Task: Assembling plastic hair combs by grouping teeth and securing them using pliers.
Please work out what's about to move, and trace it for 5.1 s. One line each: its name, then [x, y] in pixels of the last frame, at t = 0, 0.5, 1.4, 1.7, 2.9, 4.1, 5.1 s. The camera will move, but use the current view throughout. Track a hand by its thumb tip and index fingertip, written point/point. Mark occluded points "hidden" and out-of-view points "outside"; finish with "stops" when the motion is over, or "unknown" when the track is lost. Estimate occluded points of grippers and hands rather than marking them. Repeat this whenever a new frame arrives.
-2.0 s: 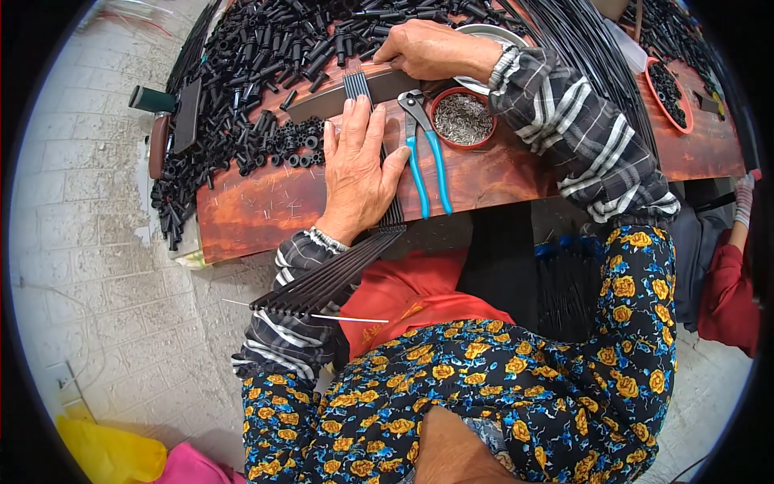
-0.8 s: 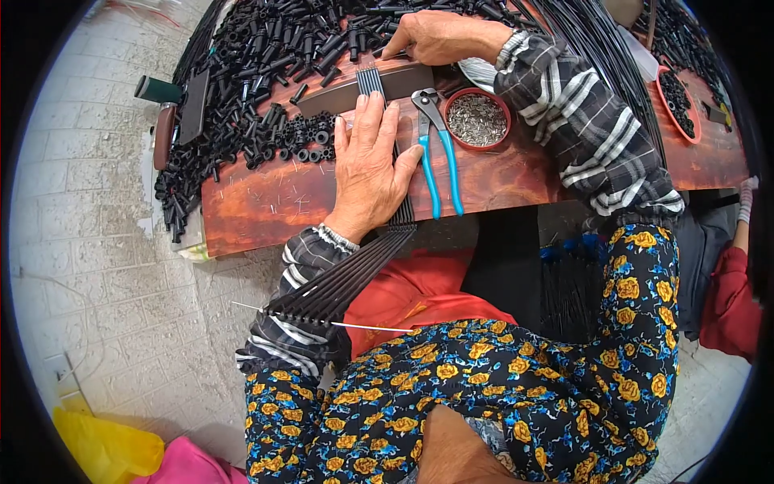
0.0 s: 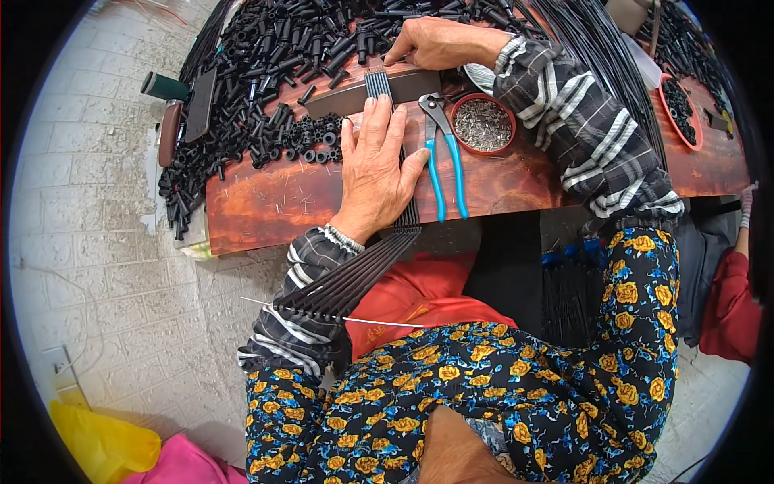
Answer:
bundle of thin black ribs on wires: [395, 238] [395, 238] [395, 238] [397, 234] [365, 184] [419, 236] [430, 206]
right hand: [411, 60]/[386, 61] [401, 65]/[387, 61] [400, 64]/[388, 62] [397, 64]/[388, 58] [384, 235]/[378, 216] [363, 72]/[371, 70] [402, 272]/[408, 248]

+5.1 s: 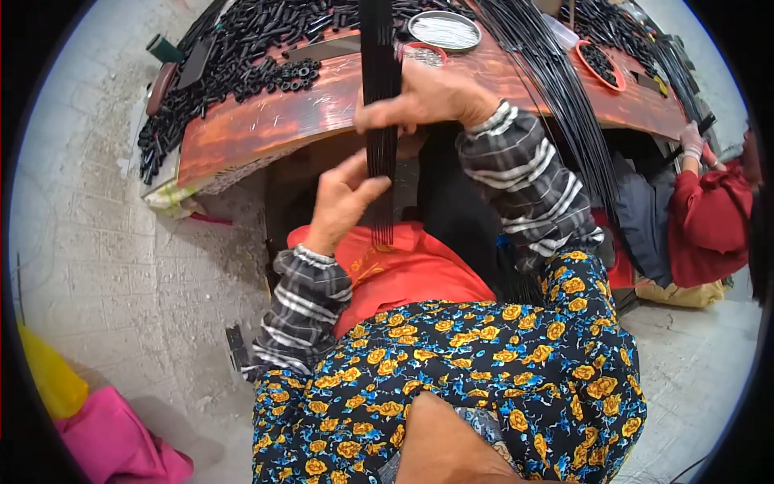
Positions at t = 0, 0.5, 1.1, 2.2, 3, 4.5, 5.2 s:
bundle of thin black ribs on wires: [381, 97] [347, 143] [349, 155] [385, 249] [383, 251] [385, 253] [378, 230]
left hand: [379, 182]/[381, 166] [351, 192]/[351, 177] [291, 87]/[308, 56] [349, 142]/[361, 132] [350, 150]/[358, 142] [273, 153]/[278, 143] [228, 43]/[224, 49]
right hand: [358, 124]/[363, 117] [346, 179]/[349, 170] [347, 174]/[332, 184] [371, 109]/[379, 123] [336, 172]/[336, 185] [352, 173]/[348, 183] [357, 169]/[354, 178]

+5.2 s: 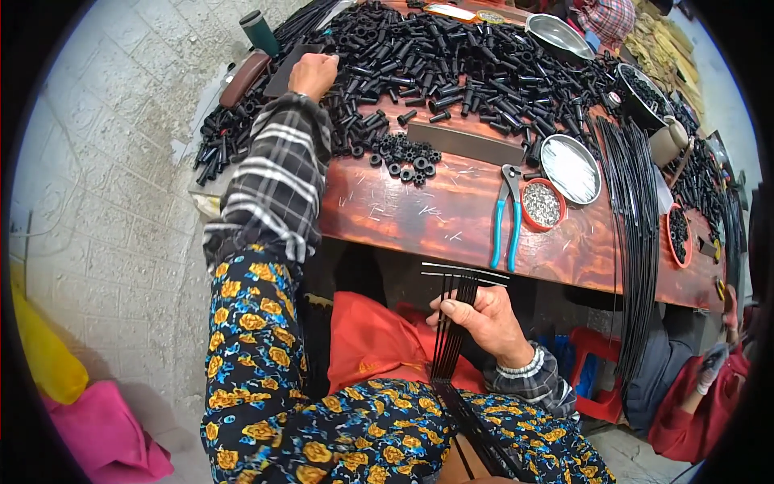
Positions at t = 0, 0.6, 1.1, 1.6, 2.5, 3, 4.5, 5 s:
bundle of thin black ribs on wires: [441, 373] [442, 378] [440, 383] stops
short black plastic notched tube: hidden hidden hidden [325, 145] [423, 246] [418, 243] [426, 243] [428, 244]
black plastic flanged sleeve: hidden hidden hidden [304, 146] [392, 242] [388, 238] [390, 243] [388, 247]
left hand: [336, 58]/[329, 62] [302, 90]/[299, 76] [330, 138]/[322, 138] [334, 153]/[333, 138] [413, 240]/[422, 220] [410, 237]/[414, 216] [414, 252]/[420, 220] [417, 254]/[422, 223]

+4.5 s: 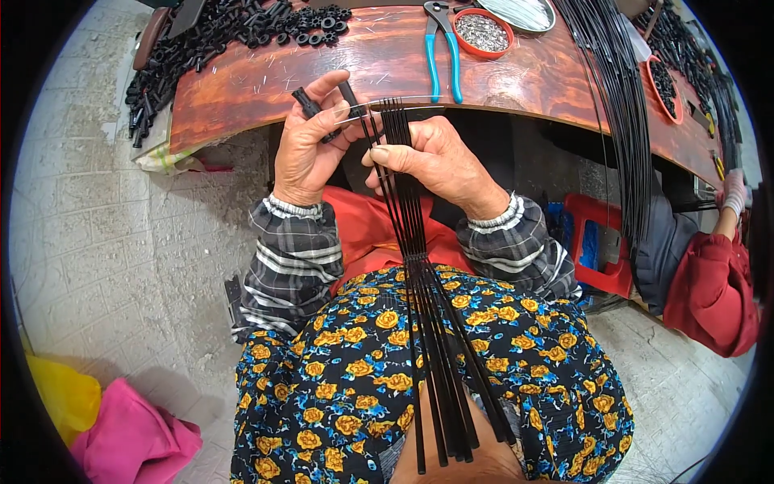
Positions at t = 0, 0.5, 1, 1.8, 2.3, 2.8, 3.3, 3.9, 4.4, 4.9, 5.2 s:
short black plastic notched tube: [351, 97] [353, 97] [348, 90] [349, 93] [348, 98] [349, 101] [345, 104] [347, 109] [353, 108] [360, 103] [370, 101]
black plastic flanged sleeve: [310, 108] [308, 113] [308, 115] [305, 127] [306, 132] [310, 134] [301, 138] [301, 143] [310, 139] [318, 136] [322, 133]
left hand: [336, 108]/[338, 76] [340, 109]/[342, 79] [343, 103]/[348, 85] [346, 104]/[337, 87] [344, 106]/[336, 90] [336, 115]/[343, 97] [330, 116]/[331, 87] [329, 121]/[332, 87] unknown
right hand: [374, 154]/[367, 161] [374, 147]/[367, 157] [364, 144]/[358, 153] [364, 131]/[365, 142] [371, 127]/[392, 153] [370, 134]/[387, 156] [372, 136]/[396, 158] [374, 141]/[387, 161] [373, 138]/[374, 144] [373, 143]/[356, 104] [377, 133]/[356, 113]

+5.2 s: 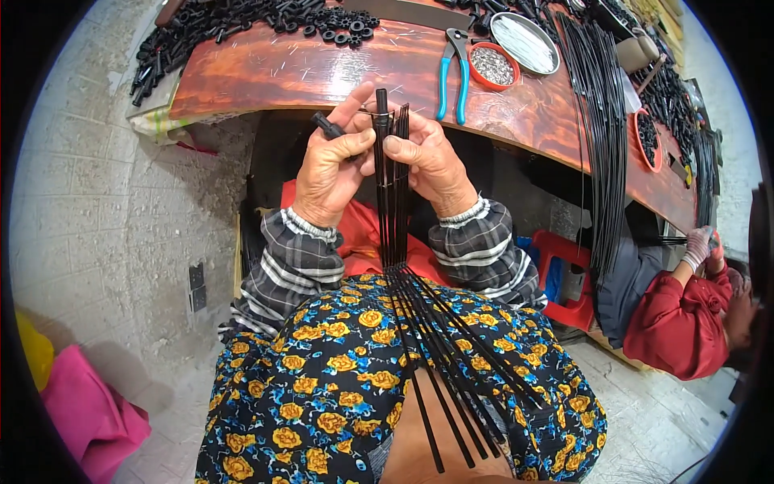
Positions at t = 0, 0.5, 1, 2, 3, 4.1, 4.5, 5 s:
black plastic flanged sleeve: [330, 128] [325, 86] [378, 58] [384, 77] [388, 82] [389, 84] [393, 82] [397, 80]
left hand: [368, 131]/[366, 89] [319, 71]/[338, 60] [374, 45]/[392, 40] [381, 77]/[398, 66] [381, 97]/[396, 48] [384, 125]/[402, 80] [388, 121]/[411, 74] [390, 120]/[416, 76]
right hand: [385, 138]/[367, 116] [397, 139]/[382, 130] [392, 135]/[381, 137] [394, 135]/[385, 138] [391, 135]/[381, 129] [397, 130]/[382, 130] [401, 127]/[385, 129] [403, 132]/[385, 129]

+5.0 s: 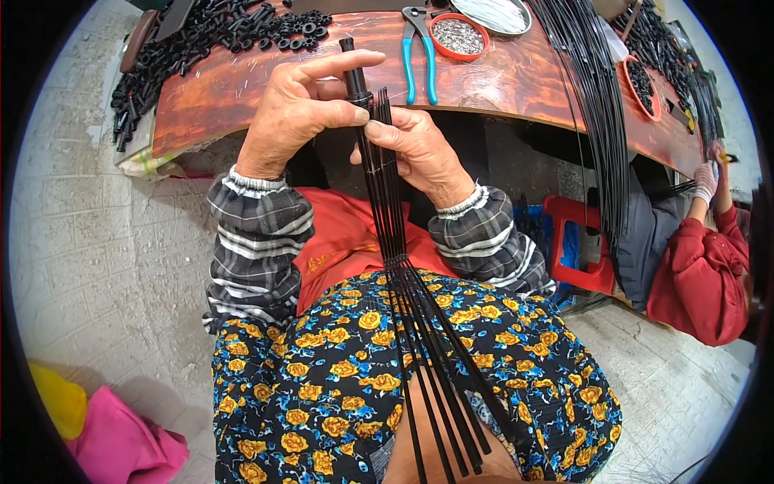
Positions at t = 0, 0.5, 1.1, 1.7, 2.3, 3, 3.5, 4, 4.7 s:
bundle of thin black ribs on wires: [397, 260] [401, 258] [400, 257] [401, 249] [338, 161] [336, 168] [340, 164] [340, 163] [347, 165]
black plastic flanged sleeve: [354, 73] [355, 77] [334, 79] [339, 71] [311, 58] [293, 61] [298, 64] [297, 62] [305, 63]
left hand: [356, 116]/[374, 64] [356, 116]/[372, 66] [337, 130]/[334, 72] [288, 99]/[277, 47] [321, 90]/[309, 74] [301, 87]/[296, 74] [298, 90]/[297, 77] [298, 87]/[297, 75] [301, 90]/[307, 76]
right hand: [373, 124]/[356, 125] [374, 123]/[356, 123] [352, 135]/[341, 126] [358, 124]/[339, 109] [323, 109]/[312, 89] [325, 117]/[336, 128] [335, 114]/[346, 131] [331, 110]/[340, 127] [336, 108]/[341, 125]

